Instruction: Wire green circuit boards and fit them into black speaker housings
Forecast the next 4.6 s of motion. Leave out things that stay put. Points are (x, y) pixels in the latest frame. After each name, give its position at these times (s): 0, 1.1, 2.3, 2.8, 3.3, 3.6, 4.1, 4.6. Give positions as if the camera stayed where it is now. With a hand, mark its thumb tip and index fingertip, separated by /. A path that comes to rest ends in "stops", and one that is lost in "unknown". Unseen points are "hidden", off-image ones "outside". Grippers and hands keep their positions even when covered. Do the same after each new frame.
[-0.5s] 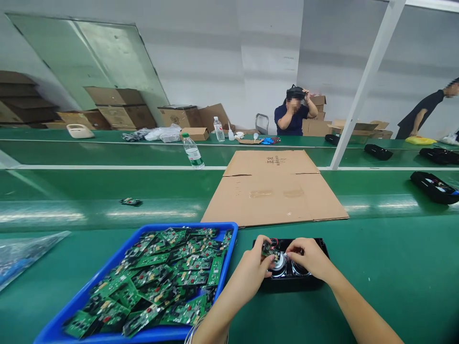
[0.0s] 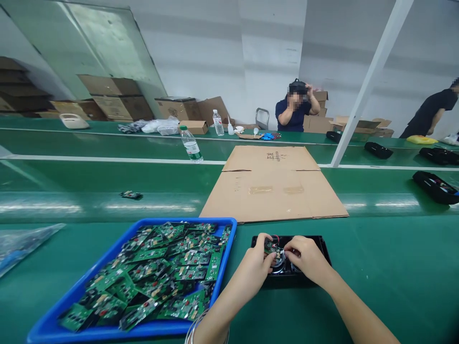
green circuit board: (272, 247) (271, 248) (278, 254) (278, 257) (271, 247) (271, 246) (266, 243) (272, 246)
left hand: (273, 252)/(274, 242) (274, 250)/(275, 241) (273, 256)/(282, 249) (275, 255)/(282, 250) (273, 249)/(273, 242) (273, 248)/(271, 241) (271, 244)/(268, 237) (273, 249)/(273, 242)
right hand: (286, 251)/(282, 256) (290, 243)/(287, 249) (284, 258)/(278, 254) (281, 260)/(281, 261) (312, 246)/(303, 242) (303, 245)/(302, 248) (287, 253)/(285, 254) (283, 250)/(279, 254)

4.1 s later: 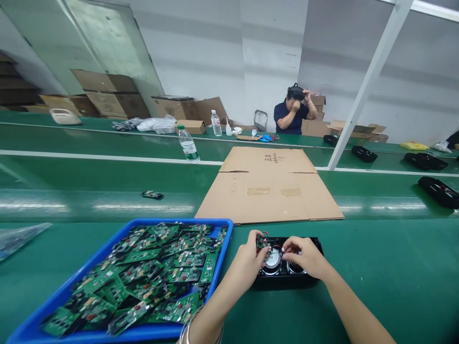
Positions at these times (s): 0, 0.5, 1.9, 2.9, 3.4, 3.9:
black speaker housing: (287, 262) (287, 262) (287, 262) (324, 246) (431, 282) outside
green circuit board: (263, 244) (269, 247) (264, 254) (303, 231) (418, 246) (433, 258)
left hand: (267, 246)/(265, 239) (269, 252)/(270, 244) (271, 255)/(279, 251) (265, 243)/(257, 243) unknown
right hand: (283, 255)/(281, 256) (279, 252)/(275, 256) (281, 259)/(279, 260) (327, 262)/(320, 227) (413, 274)/(433, 263) (289, 245)/(288, 236)

